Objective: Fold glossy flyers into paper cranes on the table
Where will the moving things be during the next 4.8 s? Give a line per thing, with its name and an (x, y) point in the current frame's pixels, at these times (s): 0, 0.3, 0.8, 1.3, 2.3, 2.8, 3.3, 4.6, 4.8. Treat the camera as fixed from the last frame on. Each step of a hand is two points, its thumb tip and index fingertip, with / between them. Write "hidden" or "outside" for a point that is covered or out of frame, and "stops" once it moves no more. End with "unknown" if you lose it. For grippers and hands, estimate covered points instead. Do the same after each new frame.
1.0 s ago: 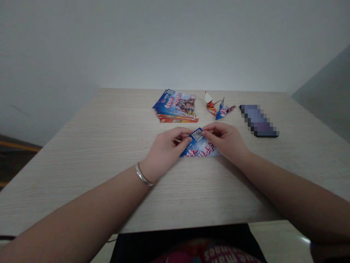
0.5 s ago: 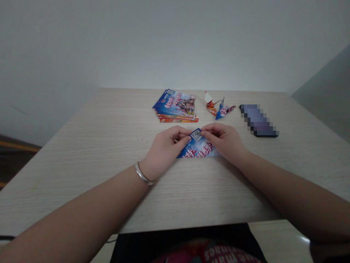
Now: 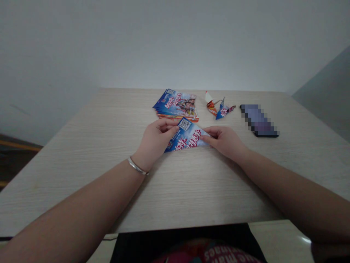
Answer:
blue and orange glossy flyer: (186, 137) (186, 137) (193, 142) (196, 143) (204, 131) (201, 140) (201, 137) (200, 135) (197, 135)
left hand: (179, 128)/(180, 125) (178, 128)/(179, 125) (188, 133)/(190, 131) (190, 135)/(194, 130) (187, 132)/(186, 129) (186, 139)/(192, 132) (197, 157)/(198, 140) (196, 163)/(200, 145) (196, 163)/(198, 144)
right hand: (199, 138)/(195, 136) (199, 139)/(196, 136) (198, 135)/(197, 133) (196, 129)/(201, 132) (211, 119)/(215, 121) (199, 126)/(202, 129) (197, 126)/(198, 129) (200, 125)/(199, 123) (200, 141)/(198, 142)

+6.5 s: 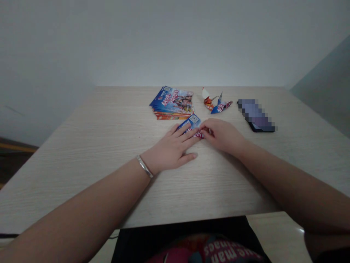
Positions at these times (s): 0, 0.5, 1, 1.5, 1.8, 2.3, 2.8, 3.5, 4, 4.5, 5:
blue and orange glossy flyer: (194, 128) (194, 130) (195, 130) (199, 130) (197, 129) (191, 136) (191, 136) (193, 137) (190, 134) (193, 132) (189, 130)
left hand: (197, 157)/(201, 138) (179, 141)/(173, 144) (170, 132)/(167, 133) (175, 138)/(177, 137) (185, 138)/(189, 138) (175, 137)/(183, 133) (179, 142)/(183, 137) (183, 148)/(189, 137) (179, 141)/(181, 123) (190, 151)/(187, 128) (182, 137)/(185, 126)
right hand: (204, 131)/(202, 132) (205, 135)/(205, 135) (206, 135)/(206, 135) (204, 133)/(203, 115) (211, 133)/(208, 137) (209, 148)/(203, 142) (206, 150)/(194, 144) (207, 150)/(197, 145) (209, 150)/(199, 133) (208, 132)/(205, 132) (200, 135)/(204, 135)

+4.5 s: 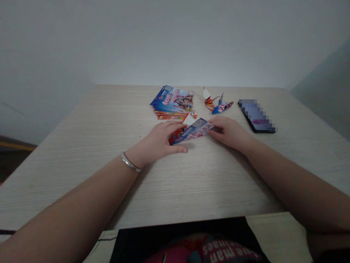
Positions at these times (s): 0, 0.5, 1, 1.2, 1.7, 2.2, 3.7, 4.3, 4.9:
blue and orange glossy flyer: (192, 131) (188, 130) (185, 131) (183, 129) (183, 131) (182, 135) (190, 146) (191, 136) (191, 137)
left hand: (189, 150)/(187, 128) (181, 136)/(184, 125) (177, 127)/(173, 126) (173, 124)/(170, 124) (177, 125)/(173, 114) (180, 127)/(179, 126) (170, 139)/(175, 138) (173, 141)/(167, 145) (182, 140)/(176, 147)
right hand: (207, 131)/(204, 131) (200, 134)/(203, 135) (194, 137)/(195, 129) (195, 138)/(199, 124) (194, 137)/(203, 130) (195, 141)/(197, 130) (209, 150)/(196, 144) (206, 144)/(210, 146) (198, 141)/(209, 145)

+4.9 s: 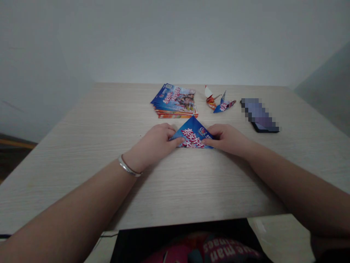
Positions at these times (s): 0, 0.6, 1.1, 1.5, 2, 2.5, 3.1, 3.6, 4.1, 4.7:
blue and orange glossy flyer: (193, 136) (198, 136) (194, 135) (192, 136) (193, 137) (193, 132) (193, 135) (198, 137) (201, 136) (203, 138)
left hand: (185, 139)/(178, 147) (188, 142)/(183, 131) (188, 142)/(187, 133) (181, 145)/(181, 145) (178, 152)/(173, 153) (184, 137)/(175, 146) (188, 137)/(186, 118) (193, 136)/(195, 124) (192, 139)/(197, 125) (194, 140)/(197, 128)
right hand: (201, 140)/(213, 145) (208, 142)/(209, 144) (204, 142)/(212, 138) (207, 144)/(198, 145) (212, 150)/(209, 151) (206, 137)/(215, 142) (206, 131)/(207, 131) (201, 131)/(199, 129) (202, 127)/(200, 125) (202, 124)/(203, 129)

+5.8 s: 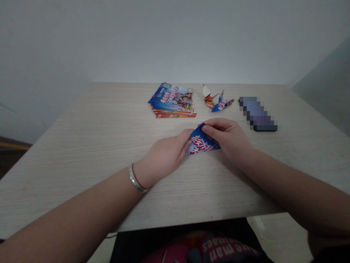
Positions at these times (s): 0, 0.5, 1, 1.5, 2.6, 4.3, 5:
blue and orange glossy flyer: (201, 141) (203, 138) (203, 139) (196, 137) (181, 130) (175, 133) (175, 131)
left hand: (191, 143)/(192, 136) (193, 142)/(185, 147) (191, 140)/(188, 139) (185, 137)/(184, 132) (173, 127)/(173, 126) (167, 117)/(171, 125) (165, 115)/(169, 121)
right hand: (199, 129)/(199, 129) (203, 123)/(205, 127) (202, 123)/(205, 127) (193, 122)/(197, 126) (193, 131)/(199, 137) (190, 140)/(190, 139) (193, 127)/(196, 128)

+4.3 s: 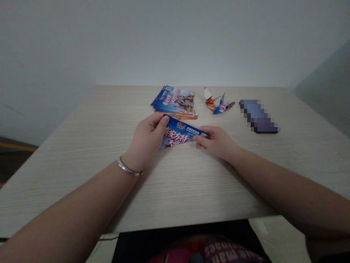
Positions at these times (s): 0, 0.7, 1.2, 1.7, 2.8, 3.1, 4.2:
blue and orange glossy flyer: (177, 132) (177, 130) (177, 129) (175, 129) (175, 130) (173, 131) (194, 146)
right hand: (190, 139)/(190, 139) (193, 127)/(196, 128) (197, 123)/(198, 125) (197, 123)/(199, 125) (196, 123)/(198, 126) (197, 128)/(197, 133) (191, 131)/(195, 134)

